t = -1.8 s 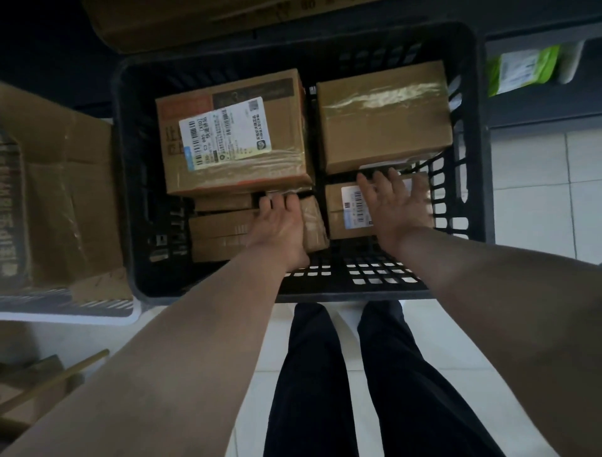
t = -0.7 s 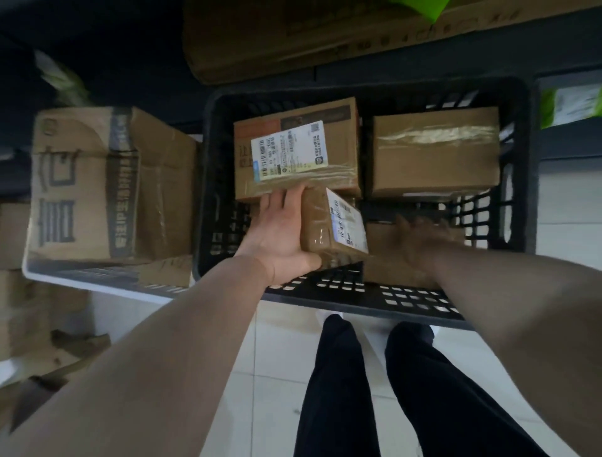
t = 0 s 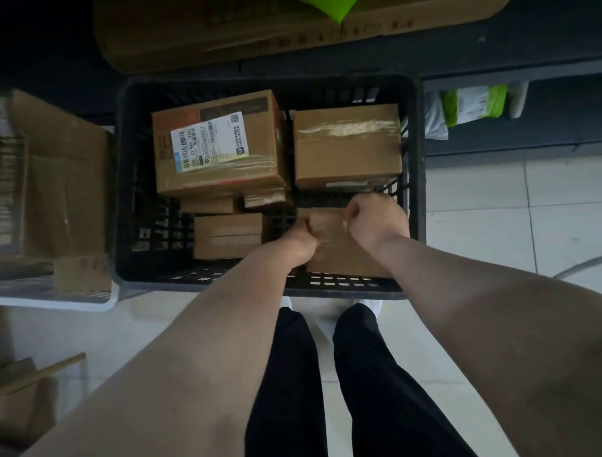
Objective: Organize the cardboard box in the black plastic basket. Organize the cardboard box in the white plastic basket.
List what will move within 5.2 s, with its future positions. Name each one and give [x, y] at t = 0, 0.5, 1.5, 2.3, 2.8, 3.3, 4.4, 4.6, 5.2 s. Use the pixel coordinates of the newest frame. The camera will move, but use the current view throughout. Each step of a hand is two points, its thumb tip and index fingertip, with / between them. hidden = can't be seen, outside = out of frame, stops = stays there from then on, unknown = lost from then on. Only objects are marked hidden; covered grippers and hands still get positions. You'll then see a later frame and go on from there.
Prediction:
plain taped cardboard box: [346, 242] [359, 236] stops
small flat cardboard box with handwriting: hidden hidden hidden [45, 227] [45, 227] [45, 227] [45, 227] [45, 227] [20, 207]
left hand: [326, 233]/[319, 227] [216, 256]/[218, 256] [203, 245]/[209, 245] [129, 312]/[161, 289] outside outside outside [1, 238]/[4, 221] [39, 228]/[8, 192]
right hand: [356, 216]/[344, 214] [276, 241]/[264, 228] [246, 241]/[246, 238] [257, 311]/[254, 297] [62, 273]/[27, 271] outside [17, 231]/[28, 235] [49, 231]/[65, 227] [54, 226]/[68, 226]

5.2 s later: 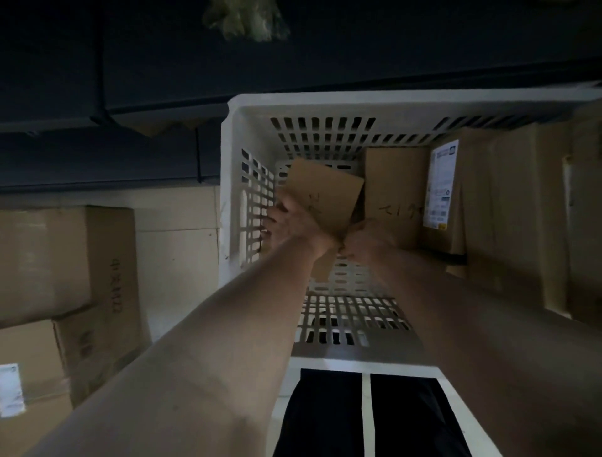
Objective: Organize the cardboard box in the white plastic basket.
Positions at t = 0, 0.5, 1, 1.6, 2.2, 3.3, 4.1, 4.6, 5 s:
large cardboard box printed with black Chinese characters: [587, 212] [587, 212] [587, 212] [587, 212] [566, 156] [347, 179] [346, 162] [508, 87] outside
small flat cardboard box with handwriting: [313, 215] [312, 207] [328, 205] [332, 208] stops
left hand: [336, 245]/[276, 191] [359, 237]/[278, 192] [306, 223]/[310, 223] [373, 198]/[375, 207] outside unknown
right hand: [345, 240]/[344, 238] [359, 226]/[353, 214] [374, 255]/[368, 252] [443, 207]/[417, 180] outside unknown

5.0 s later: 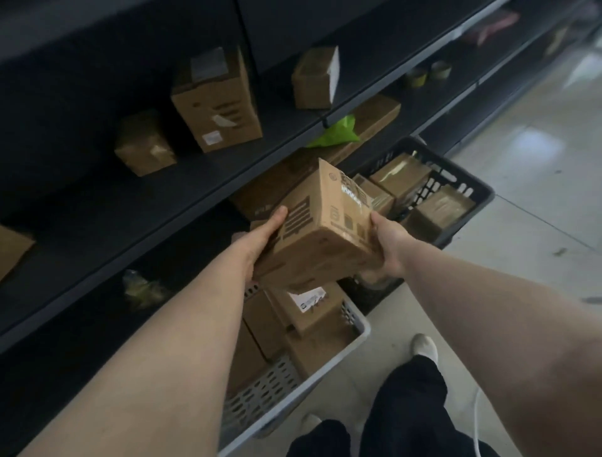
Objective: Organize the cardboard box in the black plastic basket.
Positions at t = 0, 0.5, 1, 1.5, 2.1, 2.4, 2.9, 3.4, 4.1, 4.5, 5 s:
large cardboard box printed with black Chinese characters: [315, 229] [381, 237] [393, 247] [390, 242] [387, 252] [386, 250] [386, 247] [389, 245] [393, 242] [396, 237] [396, 237]
left hand: [292, 204]/[265, 231] [401, 210]/[352, 235] [422, 235]/[371, 252] [384, 230]/[373, 249] [380, 258]/[372, 260] [379, 257]/[374, 257] [378, 259]/[370, 260] [378, 258]/[372, 259] [378, 256]/[372, 258] [361, 242]/[347, 244] [299, 282]/[301, 286]
right hand: [368, 212]/[353, 227] [420, 203]/[415, 197] [436, 204]/[423, 202] [425, 204]/[420, 205] [424, 227]/[419, 206] [423, 226]/[420, 202] [424, 229]/[421, 203] [424, 232]/[419, 207] [425, 233]/[420, 205] [428, 216]/[422, 215] [363, 229]/[356, 232]

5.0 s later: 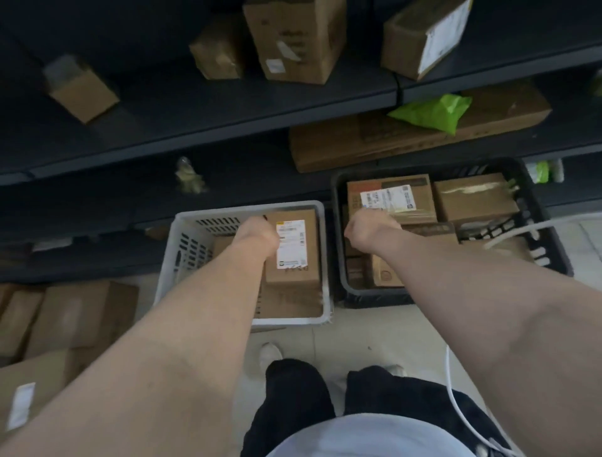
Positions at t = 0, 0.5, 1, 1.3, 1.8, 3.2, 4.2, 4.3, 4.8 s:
cardboard box with white and yellow label: [292, 246] [292, 246] [288, 248] [249, 245] [240, 245] [242, 251] [199, 249] stops
cardboard box marked 2616: [290, 301] [290, 301] [290, 301] [290, 301] [290, 301] [284, 294] stops
left hand: [267, 241]/[269, 245] [212, 255]/[216, 260] [274, 242]/[270, 255] [251, 240]/[235, 249] [235, 257]/[225, 253] [280, 281]/[272, 290] [200, 273]/[194, 284] [196, 272]/[204, 283] [276, 250]/[274, 249]
right hand: [355, 229]/[353, 228] [282, 260]/[300, 233] [303, 240]/[315, 251] [268, 221]/[281, 243] [254, 260]/[259, 245] [286, 284]/[286, 268] [216, 263]/[216, 260] [219, 265]/[219, 258] [299, 254]/[311, 243]

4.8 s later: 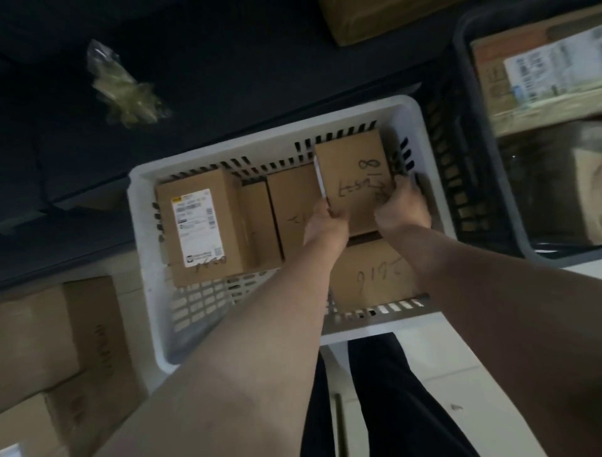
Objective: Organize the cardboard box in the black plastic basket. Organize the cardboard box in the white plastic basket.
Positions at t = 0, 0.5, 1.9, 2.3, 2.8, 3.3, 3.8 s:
cardboard box marked 2618: [355, 183] [337, 183] [279, 204] [279, 204] [279, 204] [279, 204] [284, 207]
cardboard box marked 2616: [376, 274] [376, 274] [382, 277] [380, 277] [374, 262] [362, 178] [381, 187]
left hand: [343, 203]/[328, 199] [336, 215]/[295, 200] [402, 273]/[352, 222] [385, 259]/[347, 225] [383, 248]/[340, 223] [350, 203]/[332, 184] [279, 243]/[252, 228]
right hand: [387, 202]/[397, 178] [348, 217]/[374, 205] [399, 228]/[387, 207] [401, 217]/[391, 200] [413, 222]/[410, 182] [404, 203]/[405, 190] [378, 241]/[367, 240]

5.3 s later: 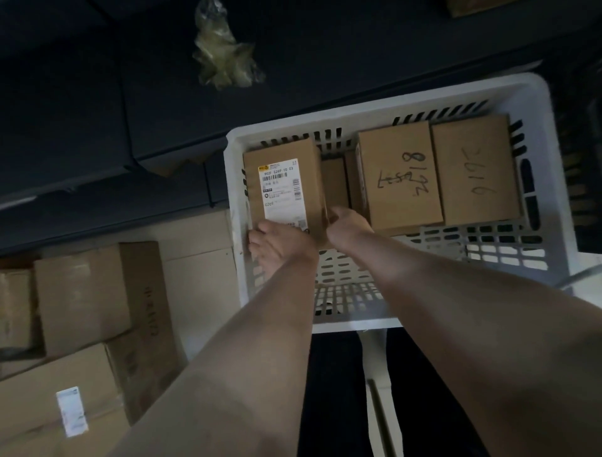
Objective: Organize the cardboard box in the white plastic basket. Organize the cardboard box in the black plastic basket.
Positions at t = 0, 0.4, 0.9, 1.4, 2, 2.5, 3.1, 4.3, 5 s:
cardboard box with white and yellow label: [285, 195] [323, 191] stops
left hand: [290, 231]/[264, 228] [317, 219]/[291, 217] [305, 238]/[315, 226] [469, 218]/[547, 216] unknown
right hand: [334, 227]/[329, 203] [369, 221]/[361, 212] [414, 225]/[392, 217] [590, 216]/[564, 215] unknown

